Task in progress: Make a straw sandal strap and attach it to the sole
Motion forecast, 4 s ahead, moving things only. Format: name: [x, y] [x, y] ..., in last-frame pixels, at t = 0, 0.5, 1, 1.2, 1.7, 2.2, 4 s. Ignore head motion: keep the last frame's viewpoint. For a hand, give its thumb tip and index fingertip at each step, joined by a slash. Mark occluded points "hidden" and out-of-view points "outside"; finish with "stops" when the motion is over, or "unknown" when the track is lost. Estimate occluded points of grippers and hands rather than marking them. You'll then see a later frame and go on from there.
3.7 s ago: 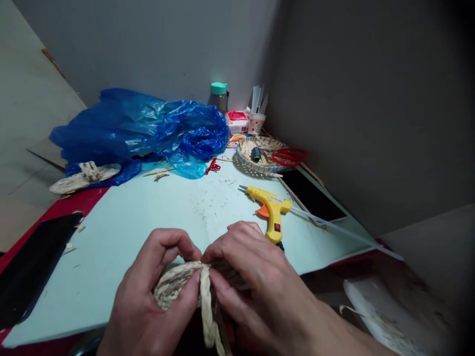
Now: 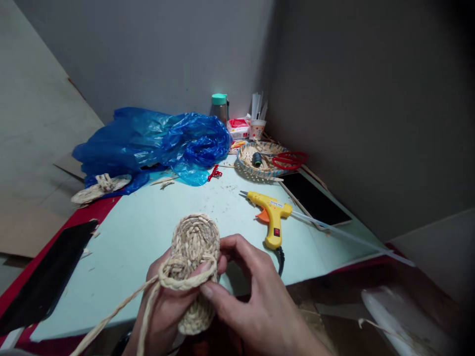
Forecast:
woven straw sandal sole with cord strap: [194, 271] [197, 269] [193, 257] [188, 246] [191, 244] [193, 247] [204, 260]
left hand: [221, 267]/[211, 248] [219, 266]/[196, 235] unknown
right hand: [208, 279]/[212, 264] [215, 261]/[211, 256] [208, 243]/[202, 235] [196, 247]/[203, 213] [256, 230]/[249, 258] [231, 247]/[222, 249] [253, 286]/[239, 257]

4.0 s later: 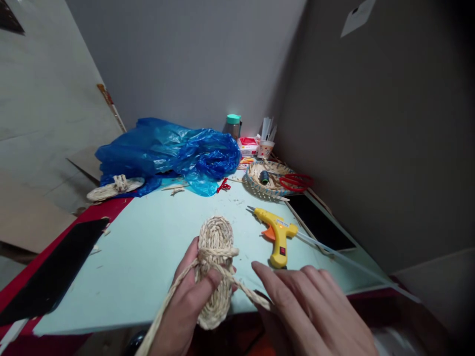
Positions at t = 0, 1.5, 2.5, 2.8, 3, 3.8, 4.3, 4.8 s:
woven straw sandal sole with cord strap: [215, 270] [226, 292] [227, 291] [227, 292] [226, 285] [232, 295] [233, 293] [240, 288]
left hand: [223, 261]/[209, 235] [234, 273]/[213, 244] [246, 283]/[224, 243] [241, 272]/[226, 241] [241, 275]/[233, 246] [241, 277]/[242, 253] [240, 273]/[231, 251] unknown
right hand: [264, 299]/[252, 270] [261, 288]/[255, 288] [256, 287]/[250, 262] [250, 285]/[246, 257] [245, 286]/[229, 257] [234, 298]/[227, 256] [258, 297]/[260, 294] [264, 294]/[260, 303]

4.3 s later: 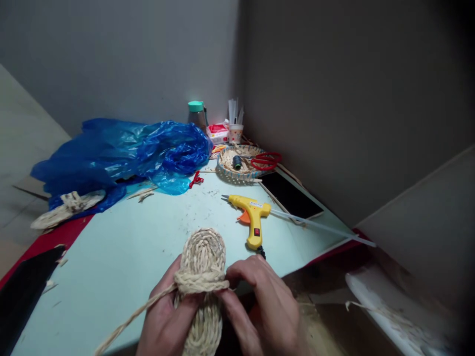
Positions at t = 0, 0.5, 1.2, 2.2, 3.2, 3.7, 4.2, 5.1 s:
woven straw sandal sole with cord strap: [202, 292] [207, 285] [196, 289] [197, 287] [194, 290] [196, 290] [193, 290] [184, 292]
right hand: [229, 288]/[228, 286] [235, 283]/[230, 294] [219, 275]/[209, 268] [217, 266]/[213, 268] [212, 261]/[209, 265] [211, 259]/[205, 264] [207, 260]/[201, 264] [202, 275]/[188, 264]

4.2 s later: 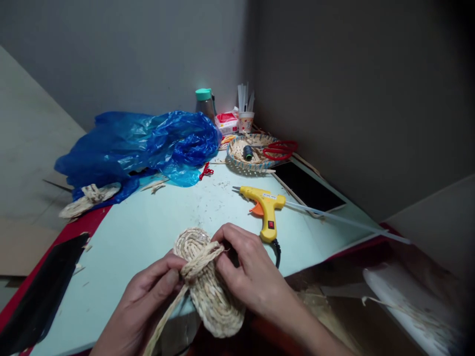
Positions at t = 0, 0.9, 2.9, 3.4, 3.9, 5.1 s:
woven straw sandal sole with cord strap: [208, 280] [199, 282] [191, 284] [189, 284] [189, 278] [189, 278]
left hand: [185, 265]/[191, 261] [188, 267]/[176, 228] [193, 271]/[167, 256] unknown
right hand: [220, 251]/[214, 255] [216, 267]/[202, 255] [206, 303]/[194, 314] [207, 291]/[195, 277] [205, 285]/[192, 278] [213, 268]/[203, 274]

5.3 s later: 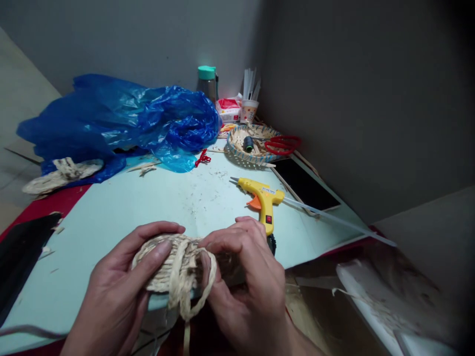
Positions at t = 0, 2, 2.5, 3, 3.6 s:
woven straw sandal sole with cord strap: [184, 265] [177, 242] [186, 241] [189, 257] [176, 263]
right hand: [210, 254]/[205, 259] [179, 252]/[157, 275] [195, 241]/[170, 267] [260, 209]/[272, 207] [266, 212]/[273, 205]

